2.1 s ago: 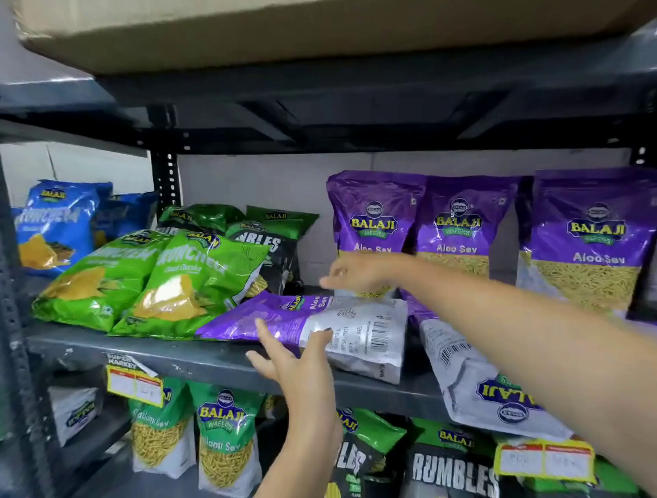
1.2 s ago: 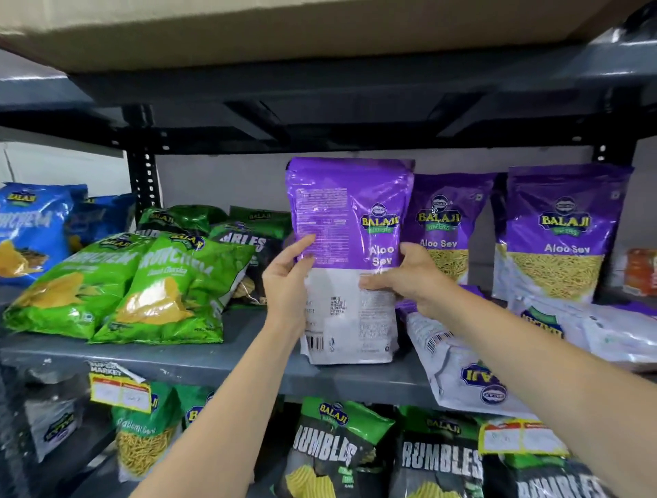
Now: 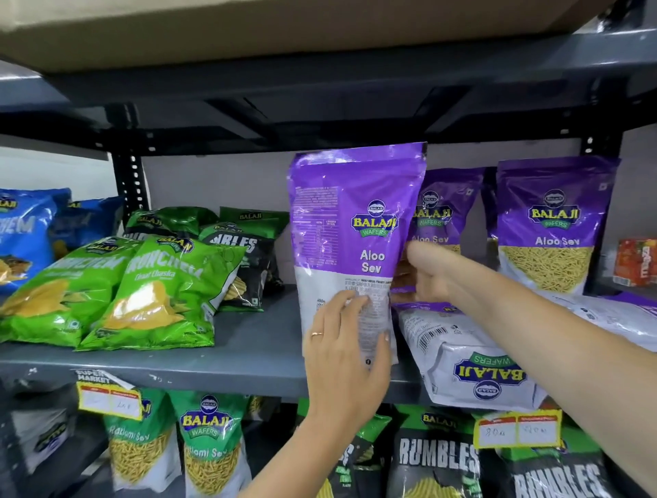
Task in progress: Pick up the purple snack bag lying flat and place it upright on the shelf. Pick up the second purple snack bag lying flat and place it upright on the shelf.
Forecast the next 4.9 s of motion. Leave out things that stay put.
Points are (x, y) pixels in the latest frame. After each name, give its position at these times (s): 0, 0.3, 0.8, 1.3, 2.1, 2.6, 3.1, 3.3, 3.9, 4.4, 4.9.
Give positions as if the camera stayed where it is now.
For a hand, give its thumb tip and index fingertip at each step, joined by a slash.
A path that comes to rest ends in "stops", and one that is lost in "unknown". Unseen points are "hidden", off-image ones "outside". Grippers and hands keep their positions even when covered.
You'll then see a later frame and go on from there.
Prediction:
purple Aloo Sev snack bag: (351, 257) (356, 251) (337, 251) stops
purple Aloo Sev snack bag: (462, 344) (462, 344) (462, 344) (462, 344) (480, 250) (472, 251) (474, 251) (486, 252) (453, 253) (444, 253) (438, 251)
purple Aloo Sev snack bag: (611, 316) (611, 316) (611, 316) (611, 316) (611, 316) (611, 316) (611, 316) (611, 316) (611, 316) (611, 316) outside
left hand: (384, 331)/(366, 295) (398, 319)/(337, 264) (328, 298)/(313, 273) (390, 313)/(365, 309) (460, 343)/(424, 271) (447, 341)/(420, 262) (482, 335)/(458, 287) (479, 312)/(447, 284) (429, 283)/(432, 294) (428, 290)/(411, 284) (550, 310)/(556, 294)
right hand: (386, 255)/(382, 264) (373, 269)/(379, 262) (349, 279)/(377, 250) (475, 291)/(514, 300) (508, 292)/(524, 265) (482, 308)/(506, 273) (546, 269)/(495, 281) (536, 289)/(485, 296) (469, 330)/(499, 287) (470, 341)/(480, 319) (608, 306)/outside

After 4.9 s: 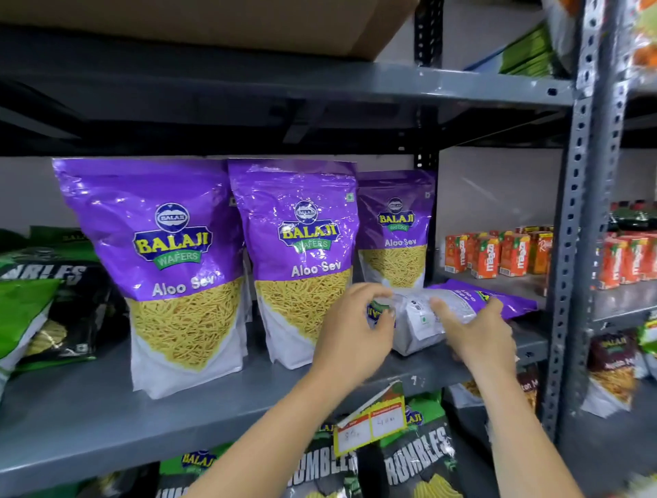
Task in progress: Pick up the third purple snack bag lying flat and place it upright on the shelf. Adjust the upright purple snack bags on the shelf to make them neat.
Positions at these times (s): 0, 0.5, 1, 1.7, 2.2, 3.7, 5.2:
purple Aloo Sev snack bag: (301, 262) (301, 262) (301, 262) (301, 262) (301, 262) (301, 262) (331, 255)
purple Aloo Sev snack bag: (447, 311) (466, 319) (453, 270) (430, 247) (435, 249) (430, 245) (436, 246)
left hand: (389, 309)/(393, 293) (418, 275)/(404, 289) (429, 290)/(402, 269) (430, 316)/(392, 257) (462, 318)/(428, 284) (421, 285)/(396, 279) (325, 313)/(297, 260)
right hand: (433, 297)/(485, 309) (478, 320)/(514, 305) (486, 305)/(493, 271) (476, 285)/(473, 265) (477, 274)/(460, 287) (428, 305)/(451, 262) (334, 312)/(370, 264)

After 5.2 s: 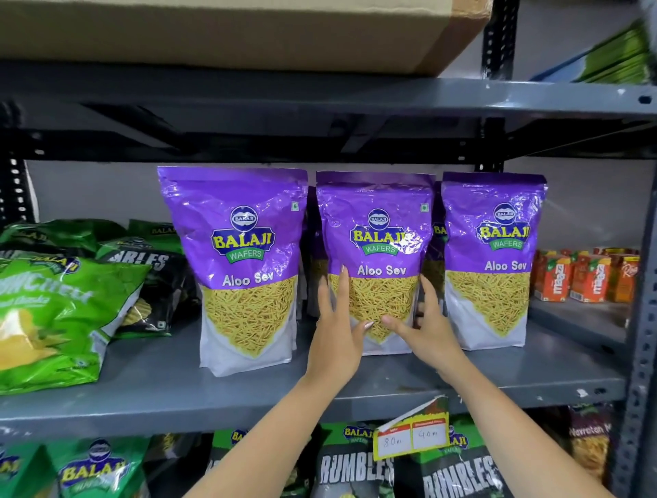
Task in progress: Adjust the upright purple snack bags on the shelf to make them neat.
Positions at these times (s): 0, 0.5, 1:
left hand: (368, 319)/(344, 265) (252, 335)/(190, 273) (263, 329)/(220, 264)
right hand: (376, 319)/(416, 274) (281, 328)/(306, 275) (262, 320)/(300, 264)

